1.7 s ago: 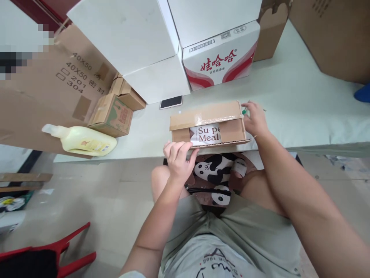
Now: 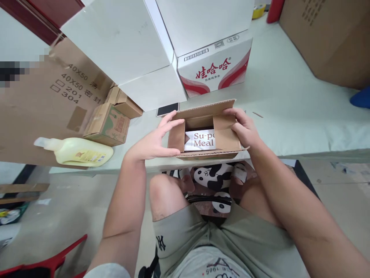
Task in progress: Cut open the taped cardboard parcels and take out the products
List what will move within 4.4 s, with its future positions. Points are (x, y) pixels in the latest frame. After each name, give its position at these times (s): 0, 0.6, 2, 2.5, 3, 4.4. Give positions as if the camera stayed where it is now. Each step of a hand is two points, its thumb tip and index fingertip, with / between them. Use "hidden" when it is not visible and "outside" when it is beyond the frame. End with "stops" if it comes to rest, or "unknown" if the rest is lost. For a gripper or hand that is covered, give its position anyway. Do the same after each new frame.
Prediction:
brown cardboard parcel with green print: (203, 131) (203, 137) (202, 130) (197, 135) (194, 144) (191, 144)
white Su-per Meal product box: (200, 140) (200, 140) (200, 140) (200, 140) (200, 140) (202, 153)
left hand: (184, 152)/(184, 121) (188, 171)/(191, 125) unknown
right hand: (231, 128)/(222, 114) (230, 128)/(220, 113) (249, 112)/(236, 129) (247, 127)/(235, 133) (204, 138)/(207, 149) (198, 162)/(184, 140)

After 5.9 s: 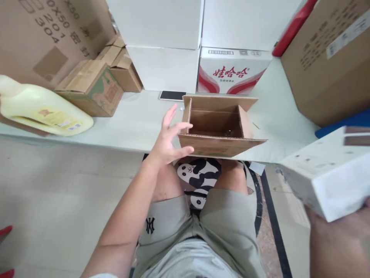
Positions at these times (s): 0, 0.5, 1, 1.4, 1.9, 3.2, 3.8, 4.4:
brown cardboard parcel with green print: (217, 127) (212, 117) (216, 107) stops
white Su-per Meal product box: hidden (289, 177) (265, 181) (219, 177) outside hidden (273, 72) hidden
left hand: (195, 146)/(190, 129) (183, 116)/(178, 114) unknown

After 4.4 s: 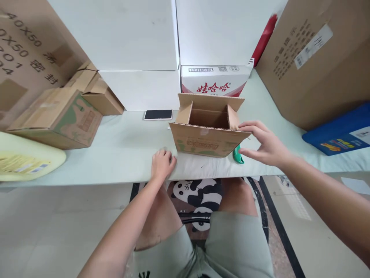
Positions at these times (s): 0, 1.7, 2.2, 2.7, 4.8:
brown cardboard parcel with green print: (207, 127) hidden (263, 74) stops
brown cardboard parcel with green print: (58, 118) (58, 118) (58, 118) (58, 118) (75, 123)
left hand: (172, 157)/(171, 161) (171, 157)/(169, 163) (170, 157)/(168, 164) (174, 158)/(172, 164) (77, 127)/(41, 116)

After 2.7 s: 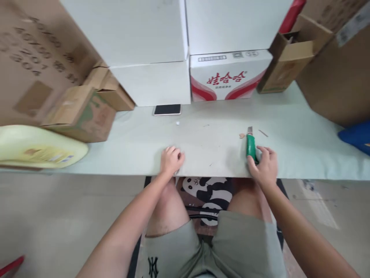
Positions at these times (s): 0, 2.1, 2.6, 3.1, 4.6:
brown cardboard parcel with green print: (81, 114) (92, 118) (103, 123) (115, 129) (191, 128)
left hand: (181, 154)/(179, 160) (91, 123)/(62, 113) unknown

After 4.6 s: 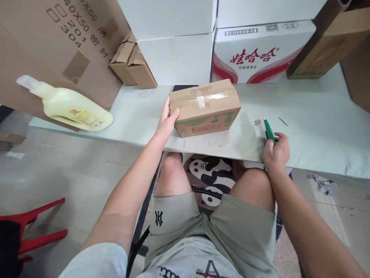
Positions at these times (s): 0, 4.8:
brown cardboard parcel with green print: (205, 108) (229, 93)
left hand: (177, 107)/(170, 94) (195, 96)/(201, 92)

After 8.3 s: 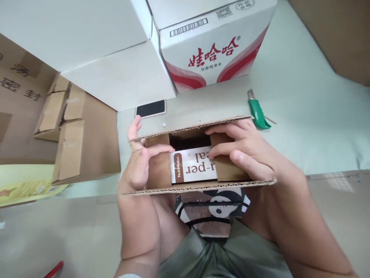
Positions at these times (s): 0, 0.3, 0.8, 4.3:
brown cardboard parcel with green print: (195, 158) (194, 149) (185, 164) (174, 227)
left hand: (146, 155)/(162, 152) (141, 168)/(139, 154) (130, 179)/(136, 159) unknown
right hand: (228, 155)/(207, 160) (251, 151)/(234, 154) unknown

